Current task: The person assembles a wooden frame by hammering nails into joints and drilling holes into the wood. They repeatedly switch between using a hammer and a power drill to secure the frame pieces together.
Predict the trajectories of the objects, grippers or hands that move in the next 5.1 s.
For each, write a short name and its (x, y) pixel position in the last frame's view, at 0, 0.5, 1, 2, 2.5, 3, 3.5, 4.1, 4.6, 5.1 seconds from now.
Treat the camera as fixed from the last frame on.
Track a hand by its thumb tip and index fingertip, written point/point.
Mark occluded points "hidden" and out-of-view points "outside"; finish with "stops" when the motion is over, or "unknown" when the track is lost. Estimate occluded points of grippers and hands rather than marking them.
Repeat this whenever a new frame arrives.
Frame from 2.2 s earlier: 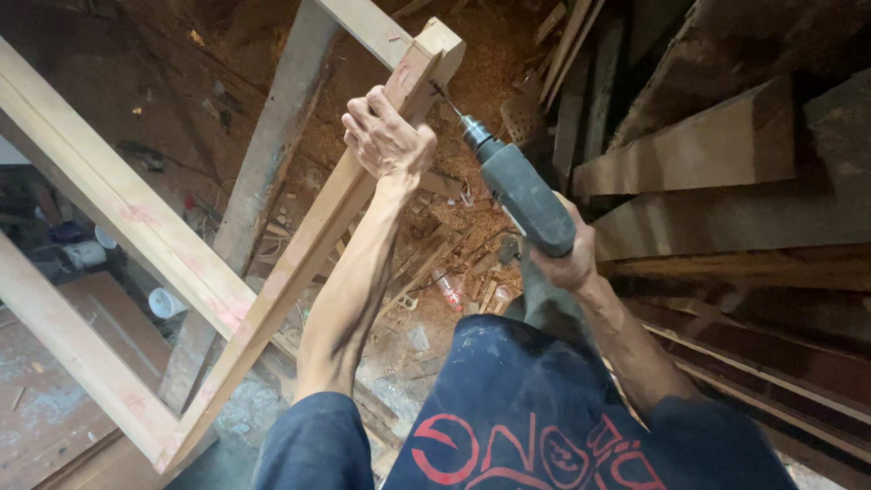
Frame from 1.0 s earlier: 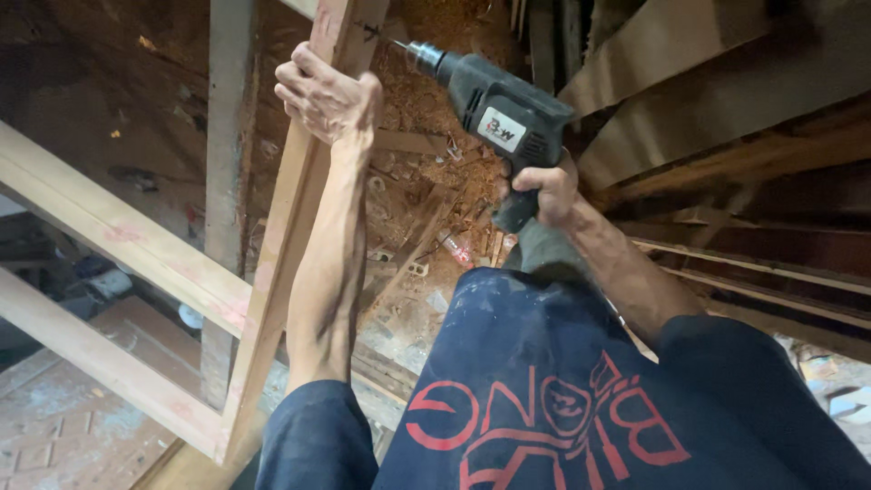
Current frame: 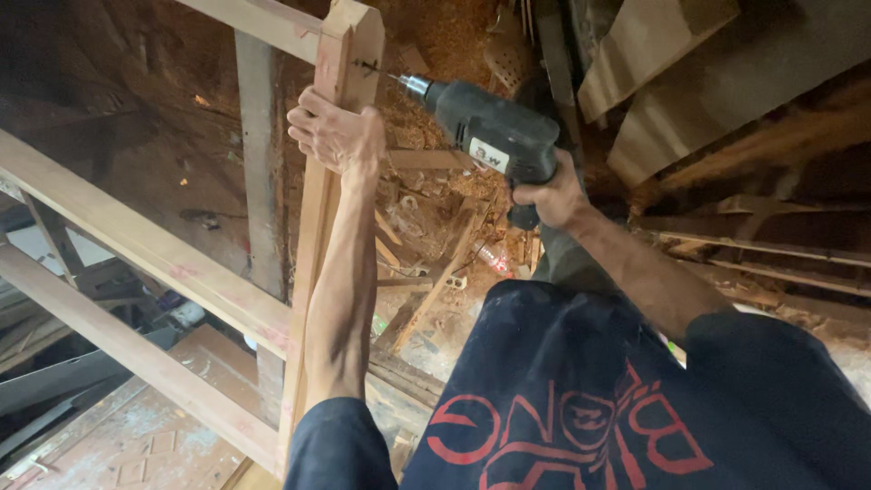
dark gray power drill: (495, 129) (494, 128) (498, 133) (490, 124) (488, 130) (484, 106) (474, 114) (475, 111) (485, 113) (484, 109)
left hand: (354, 116)/(308, 92) (460, 100)/(473, 102) (468, 94)/(474, 97) (458, 90)/(468, 93) (455, 93)/(465, 94) (343, 58)/(319, 68) (310, 28)/(292, 39) (302, 28)/(292, 41) stops
right hand: (516, 195)/(509, 173) (516, 192)/(514, 171) (514, 192)/(510, 167) (506, 186)/(502, 137) (504, 182)/(501, 140) (511, 176)/(502, 153) (506, 160)/(498, 95) (497, 149)/(492, 94) (501, 174)/(490, 151) (500, 172)/(493, 150)

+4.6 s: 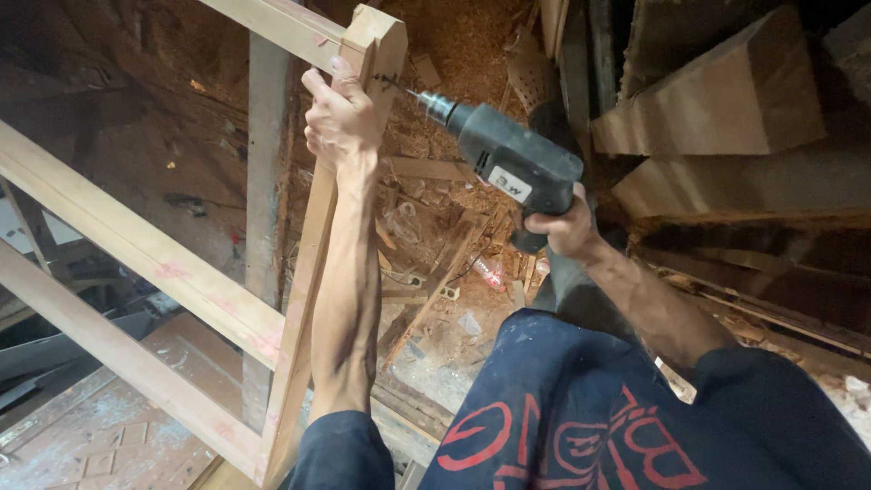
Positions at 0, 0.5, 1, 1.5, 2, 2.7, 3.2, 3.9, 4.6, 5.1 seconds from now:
right hand: (529, 222)/(519, 198) (527, 220)/(522, 197) (533, 202)/(529, 146) (533, 201)/(530, 148) (535, 200)/(529, 149) (528, 224)/(511, 203) (533, 220)/(513, 189) (532, 220)/(521, 194) (522, 208)/(517, 180) (542, 212)/(521, 188)

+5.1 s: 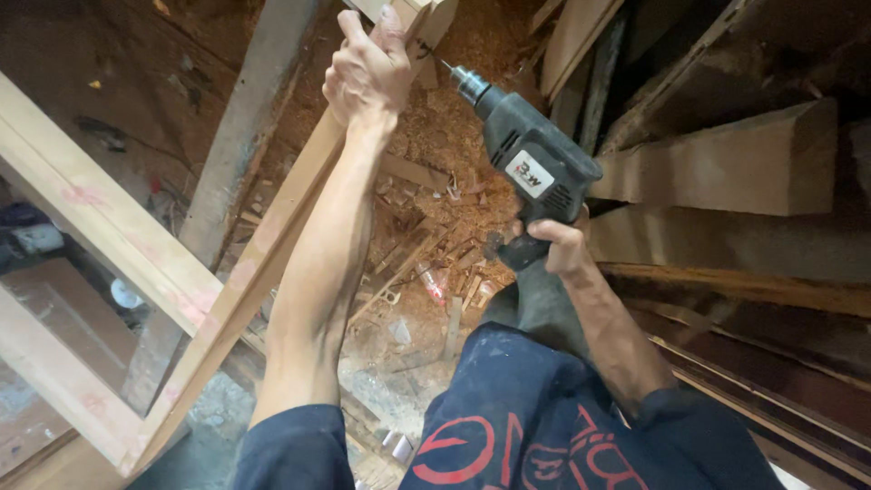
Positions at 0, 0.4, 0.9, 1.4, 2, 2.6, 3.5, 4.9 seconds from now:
dark gray power drill: (536, 157) (519, 164) (521, 159) (518, 148) (510, 152) (525, 151) (515, 160) (523, 148)
left hand: (386, 8)/(356, 21) (383, 14)/(364, 32) (384, 11)/(358, 23) (391, 34)/(363, 41) (375, 12)/(352, 28) (384, 13)/(362, 32) (386, 14)/(363, 26) (389, 8)/(361, 21)
right hand: (539, 225)/(522, 197) (514, 217)/(516, 185) (521, 206)/(525, 175) (522, 205)/(517, 195) (515, 210)/(514, 180) (523, 219)/(510, 184) (515, 212)/(525, 178) (523, 216)/(506, 188)

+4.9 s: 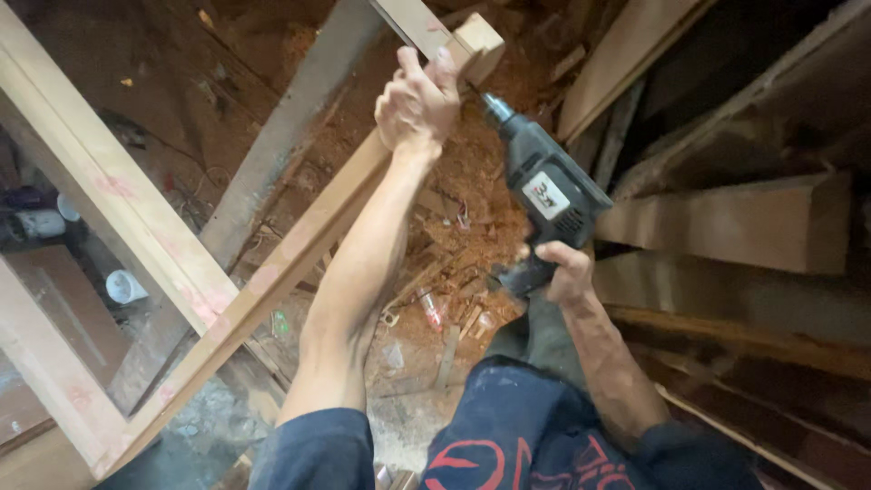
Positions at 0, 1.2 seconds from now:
dark gray power drill: (550, 186) (582, 242)
left hand: (441, 49)/(411, 57) (421, 206)/(408, 191)
right hand: (545, 250)/(529, 222) (599, 306)/(571, 275)

